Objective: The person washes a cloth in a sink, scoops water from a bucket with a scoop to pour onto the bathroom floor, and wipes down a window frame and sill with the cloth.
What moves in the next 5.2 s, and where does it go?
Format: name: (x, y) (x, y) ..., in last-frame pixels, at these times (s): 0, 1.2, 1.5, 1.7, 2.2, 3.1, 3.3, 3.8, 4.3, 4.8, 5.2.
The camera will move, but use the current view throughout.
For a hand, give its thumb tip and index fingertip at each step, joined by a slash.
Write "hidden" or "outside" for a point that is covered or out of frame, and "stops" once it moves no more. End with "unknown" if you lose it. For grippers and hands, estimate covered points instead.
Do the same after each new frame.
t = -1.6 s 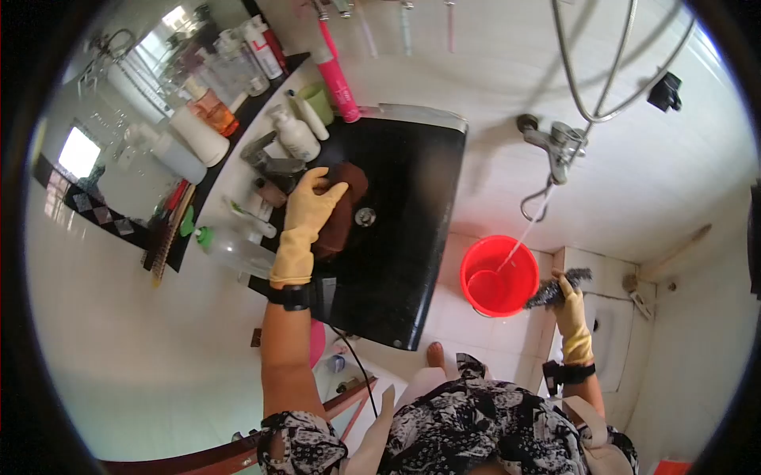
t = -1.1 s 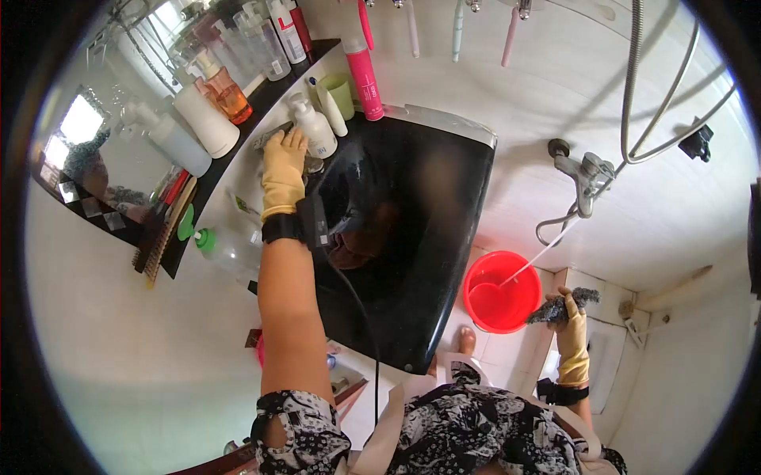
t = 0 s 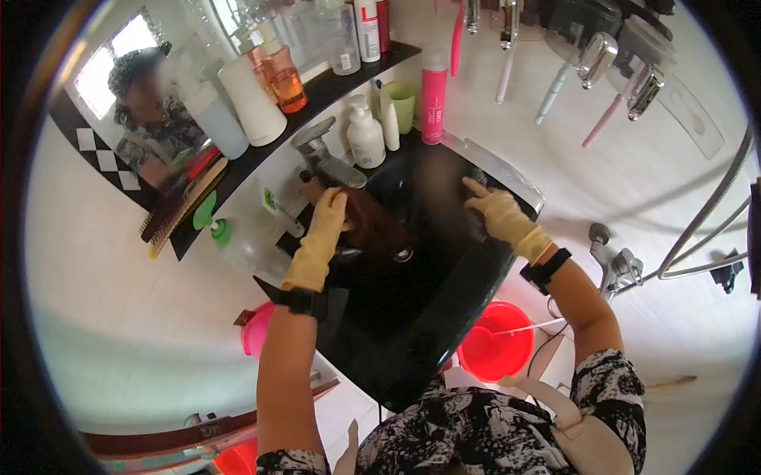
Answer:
brown cloth: (371, 226) (382, 240) (385, 243) (383, 247) (378, 221) (373, 222) (377, 222) (382, 203) (374, 206) (371, 214) (373, 208)
gray steel wool scourer: (477, 208) (425, 248) (465, 175) (480, 171) (469, 170) stops
left hand: (341, 192)/(348, 192) (376, 242)/(370, 242) (375, 249)/(375, 240) (372, 224)/(371, 222) (365, 184)/(364, 189) (360, 195)/(357, 193) (364, 194)/(364, 192) (368, 212)/(363, 205) (362, 194)/(350, 197) (357, 189)/(359, 198) (358, 198)/(356, 203)
right hand: (489, 216)/(470, 202) (429, 246)/(415, 248) (486, 172)/(471, 168) (506, 177)/(496, 170) (502, 182)/(483, 161) (374, 193)/(366, 179) (389, 202)/(372, 194) (393, 159)/(380, 161) (381, 197)/(380, 193) (375, 198)/(365, 199) (382, 196)/(371, 188)

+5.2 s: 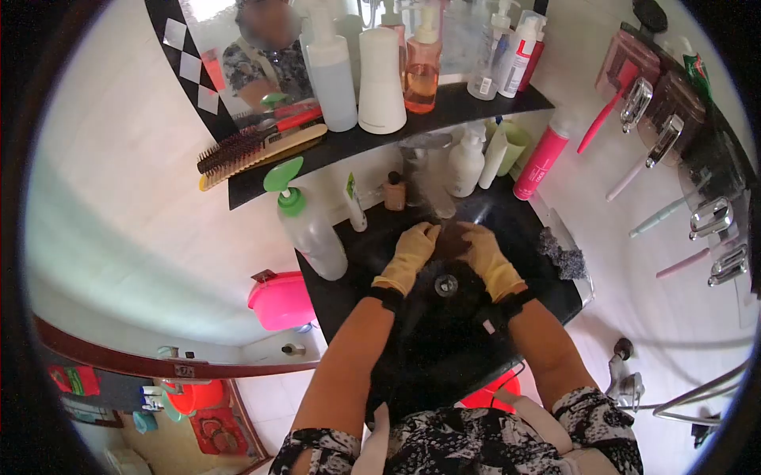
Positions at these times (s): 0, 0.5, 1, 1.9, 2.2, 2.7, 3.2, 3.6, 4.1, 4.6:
brown cloth: (449, 241) (459, 247) (461, 247) (463, 257) (470, 237) (449, 245) (454, 259) (455, 247) (486, 216) (457, 259)
left hand: (437, 223)/(431, 225) (451, 224)/(444, 217) (451, 217)/(447, 212) (457, 230)/(454, 221) (451, 262)/(436, 252) (414, 217)/(401, 208) (458, 231)/(460, 223) (447, 237)/(444, 211) (444, 279)/(445, 272) (449, 233)/(440, 222)
right hand: (462, 233)/(454, 220) (465, 224)/(458, 206) (470, 228)/(464, 207) (457, 219)/(461, 213) (484, 192)/(489, 186) (488, 224)/(491, 215) (451, 227)/(456, 214) (462, 224)/(455, 215) (509, 181)/(502, 169) (461, 220)/(461, 212)

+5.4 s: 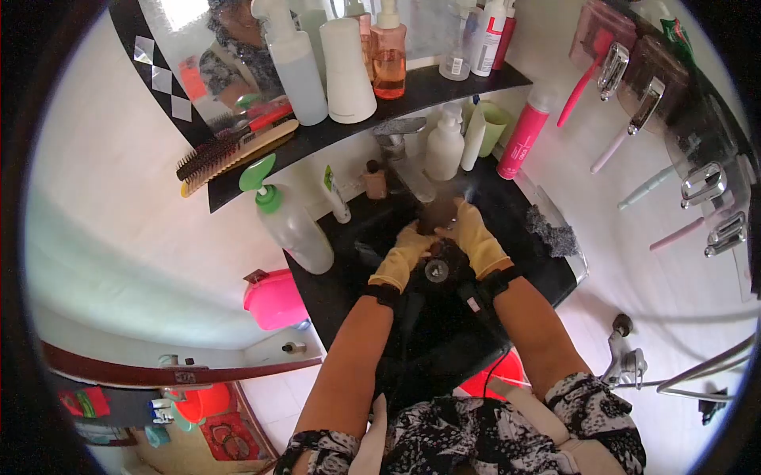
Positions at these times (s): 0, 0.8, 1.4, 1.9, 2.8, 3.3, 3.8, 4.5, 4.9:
brown cloth: (439, 232) (420, 221) (427, 218) (439, 216) (419, 220) (449, 218) (426, 228) (448, 223) (413, 231)
left hand: (437, 234)/(425, 220) (433, 231)/(415, 218) (413, 213)/(408, 215) (427, 207)/(426, 214) (422, 235)/(409, 205) (444, 217)/(434, 205) (431, 238)/(426, 208) (441, 229)/(443, 211) (416, 248)/(406, 229)
right hand: (437, 211)/(447, 201) (433, 197)/(426, 197) (434, 186)/(430, 185) (445, 193)/(441, 187) (423, 204)/(420, 196) (457, 203)/(461, 191) (421, 220)/(419, 200) (448, 205)/(442, 201) (418, 201)/(414, 203)

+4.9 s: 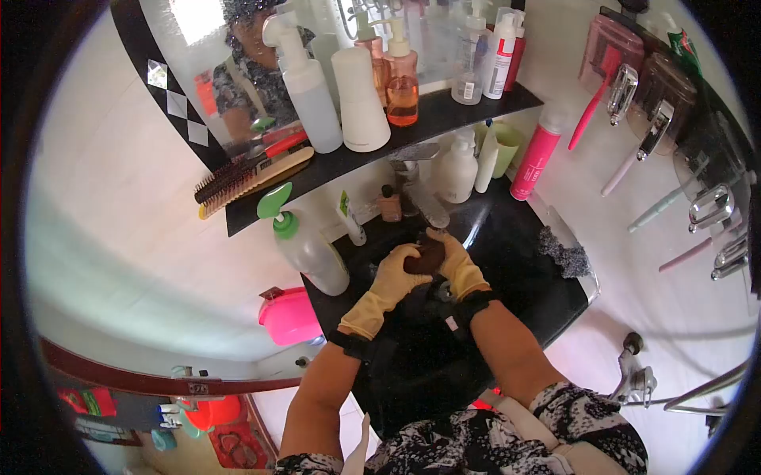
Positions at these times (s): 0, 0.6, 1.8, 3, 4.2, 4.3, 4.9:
brown cloth: (426, 255) (434, 244) (432, 247) (429, 244) (431, 242) (435, 241) (456, 234)
left hand: (429, 272)/(419, 253) (416, 238)/(412, 238) (431, 259)/(427, 234) (434, 246)/(421, 234) (418, 236)/(415, 235) (422, 234)/(419, 232) (439, 222)/(448, 232)
right hand: (431, 225)/(427, 226) (461, 211)/(439, 214) (431, 247)/(432, 226) (439, 224)/(440, 212) (448, 211)/(434, 212) (453, 207)/(438, 212) (476, 199)/(467, 210)

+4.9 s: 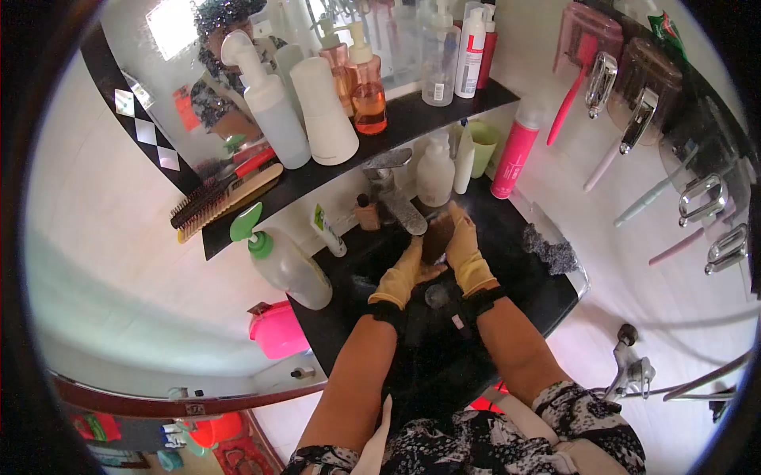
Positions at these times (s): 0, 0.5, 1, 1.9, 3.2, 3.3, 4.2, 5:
brown cloth: (436, 239) (416, 253) (428, 249) (419, 253) (409, 255) (406, 253) (432, 240) (399, 249)
left hand: (418, 227)/(429, 237) (418, 256)/(415, 238) (419, 237)/(405, 224) (422, 260)/(417, 239) (413, 265)/(402, 257) (406, 259)/(395, 252) (422, 236)/(426, 240) (403, 245)/(391, 235)
right hand: (453, 202)/(446, 214) (417, 239)/(418, 226) (444, 222)/(441, 229) (421, 233)/(415, 221) (416, 234)/(405, 234) (413, 232)/(405, 229) (443, 210)/(436, 213) (404, 226)/(402, 220)

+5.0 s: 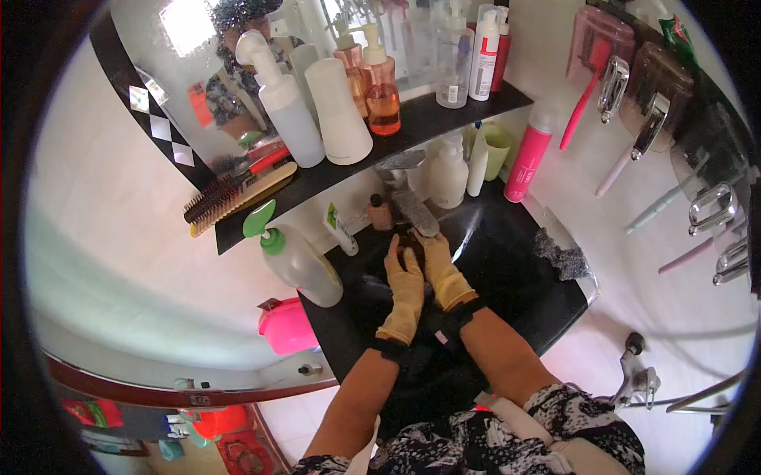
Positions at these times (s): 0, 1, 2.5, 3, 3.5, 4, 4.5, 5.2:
brown cloth: (410, 249) (445, 242) (440, 244) (426, 249) (424, 254) (422, 249) (433, 248) (426, 252)
left hand: (415, 246)/(403, 236) (450, 248)/(442, 231) (428, 233)/(424, 237) (428, 237)/(418, 231) (435, 251)/(425, 244) (403, 241)/(410, 241) (421, 231)/(421, 237) (411, 243)/(421, 247)
right hand: (416, 227)/(414, 221) (452, 214)/(452, 206) (451, 205)/(444, 220) (437, 229)/(435, 221) (429, 233)/(426, 222) (423, 227)/(422, 217) (436, 225)/(434, 223) (432, 211)/(428, 211)

